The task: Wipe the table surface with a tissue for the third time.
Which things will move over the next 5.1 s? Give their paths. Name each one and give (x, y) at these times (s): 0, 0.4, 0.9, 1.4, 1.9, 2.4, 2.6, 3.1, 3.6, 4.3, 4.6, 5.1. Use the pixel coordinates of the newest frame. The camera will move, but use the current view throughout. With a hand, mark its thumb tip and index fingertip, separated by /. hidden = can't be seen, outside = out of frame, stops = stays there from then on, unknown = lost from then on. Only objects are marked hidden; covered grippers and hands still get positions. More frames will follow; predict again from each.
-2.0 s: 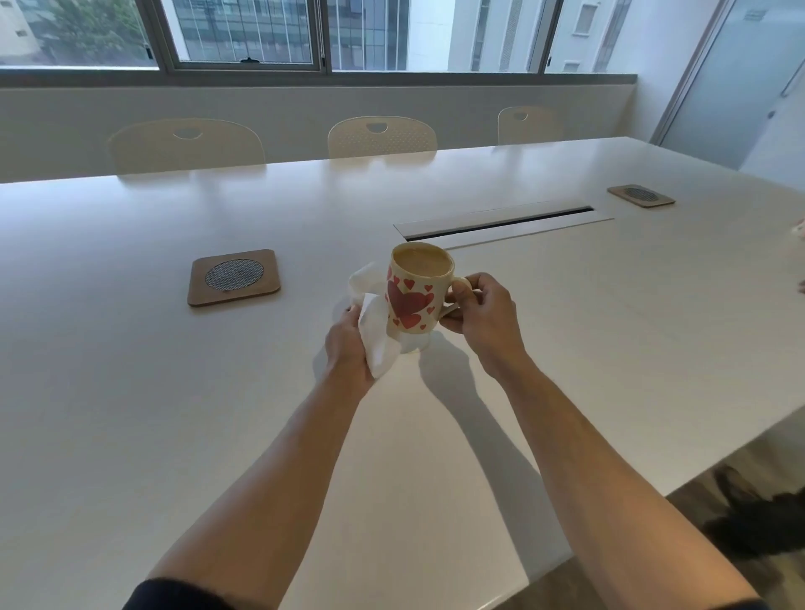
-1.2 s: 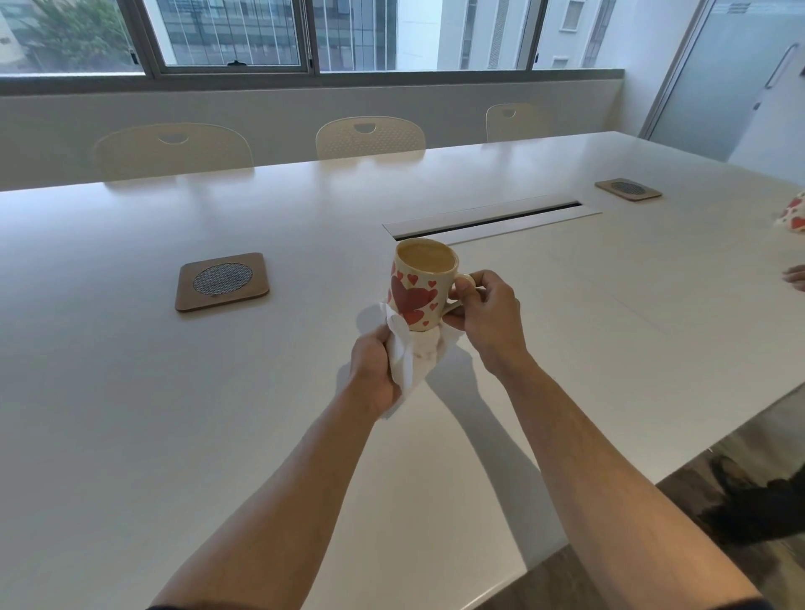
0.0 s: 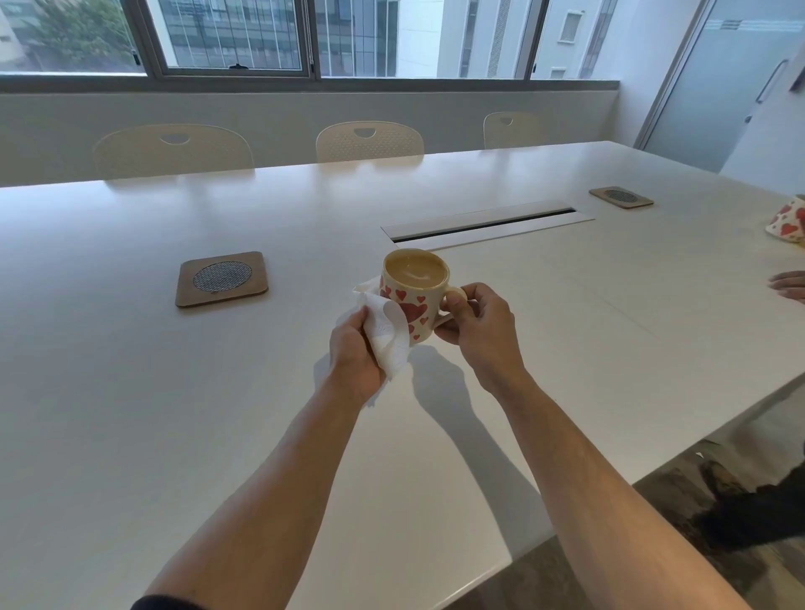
cream mug with red hearts: (414, 294) (421, 291) (415, 284) (419, 290) (418, 299) (412, 300) (411, 298) (421, 295) (427, 298) (441, 295) (427, 289) (393, 309)
white tissue: (385, 331) (395, 334) (420, 356) (422, 363) (389, 360) (407, 367) (423, 368) (371, 382) (359, 327) (419, 351) (447, 373) (426, 442)
left hand: (367, 308)/(395, 298) (382, 318)/(402, 306) (400, 338)/(401, 300) (406, 352)/(419, 326) (364, 360)/(376, 329) (380, 358)/(396, 325) (396, 365)/(410, 327) (351, 374)/(368, 363) (319, 336)/(335, 298) (417, 349)/(430, 333) (412, 382)/(434, 366) (389, 426)/(422, 426)
right hand: (453, 292)/(448, 300) (464, 285)/(457, 292) (461, 278)/(455, 286) (463, 284)/(459, 291) (458, 291)/(455, 300) (453, 292)/(449, 301) (453, 290)/(449, 299) (463, 288)/(458, 296) (465, 293)/(461, 301) (478, 291)/(475, 297) (464, 283)/(462, 288) (426, 301)/(424, 307)

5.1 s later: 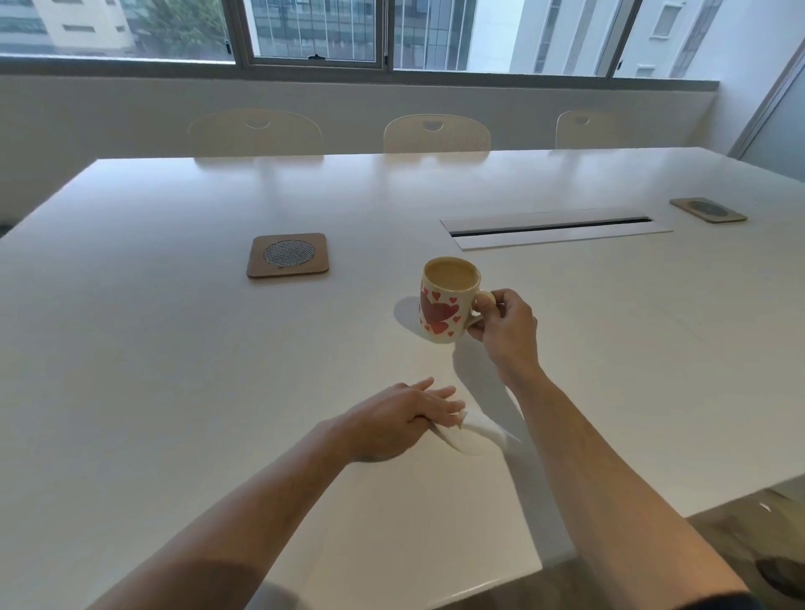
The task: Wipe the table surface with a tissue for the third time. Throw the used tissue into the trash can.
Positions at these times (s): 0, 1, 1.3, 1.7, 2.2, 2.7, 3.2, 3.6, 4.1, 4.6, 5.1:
white tissue: (468, 435) (444, 463) (413, 468) (270, 468) (313, 357) (184, 402) (83, 550) outside outside outside outside
left hand: (433, 414)/(465, 419) (415, 455)/(426, 440) (390, 453)/(398, 435) (259, 475)/(255, 446) (80, 500)/(76, 459) (66, 502)/(66, 458) (51, 559)/(85, 522) outside outside outside outside
right hand: (483, 297)/(480, 302) (476, 303)/(476, 310) (466, 339)/(476, 326) (316, 476)/(300, 437) (317, 382)/(339, 359) (200, 421)/(202, 398) (124, 549)/(73, 548) outside outside outside outside

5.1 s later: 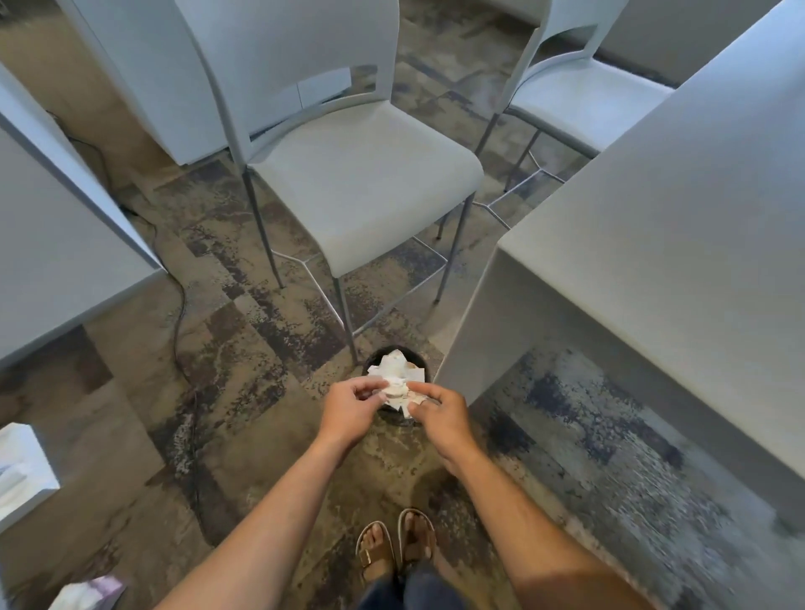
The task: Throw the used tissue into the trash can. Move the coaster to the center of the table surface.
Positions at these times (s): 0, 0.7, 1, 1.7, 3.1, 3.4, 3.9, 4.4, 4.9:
white tissue: (399, 392) (396, 369) (396, 369) hidden hidden hidden hidden hidden hidden
left hand: (384, 397)/(389, 385) (372, 395)/(385, 386) (389, 405)/(397, 397) (475, 344)/(486, 330) outside outside outside outside outside
right hand: (408, 408)/(402, 389) (413, 405)/(403, 398) (411, 411)/(402, 408) (491, 375)/(483, 364) outside outside outside outside outside

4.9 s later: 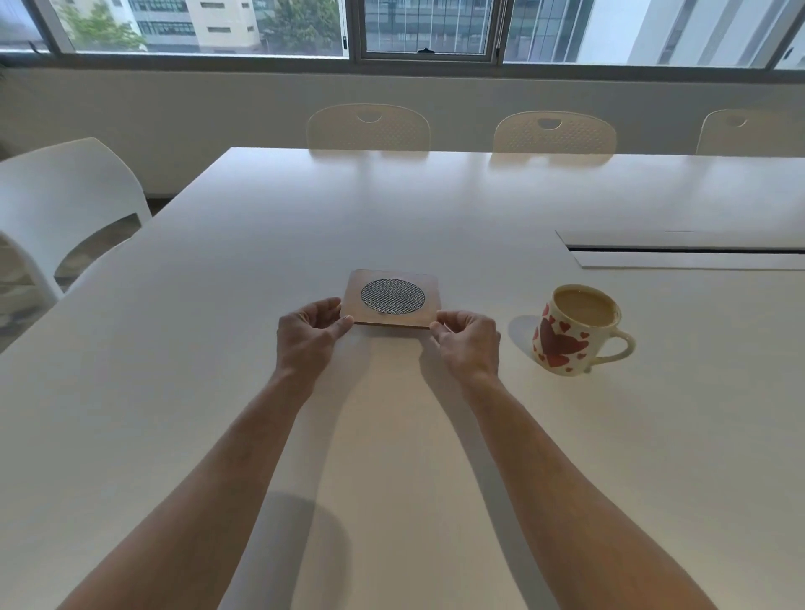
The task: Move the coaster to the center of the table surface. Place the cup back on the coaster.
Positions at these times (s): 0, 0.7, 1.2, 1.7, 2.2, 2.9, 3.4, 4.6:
cream mug with red hearts: (575, 331) (575, 331) (575, 331) (575, 331) (572, 329) (571, 329) (519, 309) (383, 334)
square wooden coaster with mesh center: (392, 298) (381, 361) (379, 367) stops
left hand: (351, 325)/(339, 306) (331, 403)/(319, 378) (344, 408)/(320, 362) (362, 410)/(329, 352) stops
right hand: (432, 325)/(437, 319) (431, 397)/(435, 385) (427, 406)/(430, 391) (617, 354)/(628, 354) (624, 338)/(617, 342) (626, 338)/(615, 342) (566, 317)/(556, 320) (425, 324)/(419, 330)

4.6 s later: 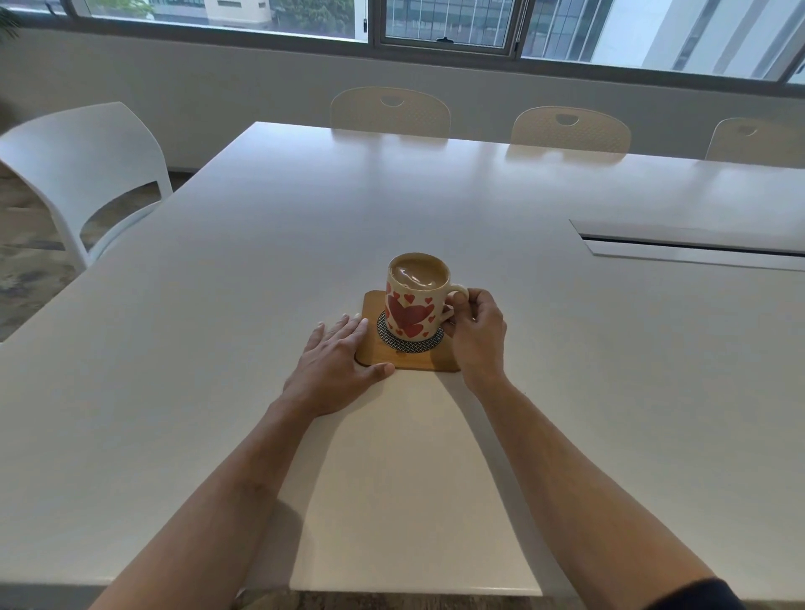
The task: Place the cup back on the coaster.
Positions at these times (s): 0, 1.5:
right hand: (456, 291)/(450, 296) (471, 314)/(464, 304)

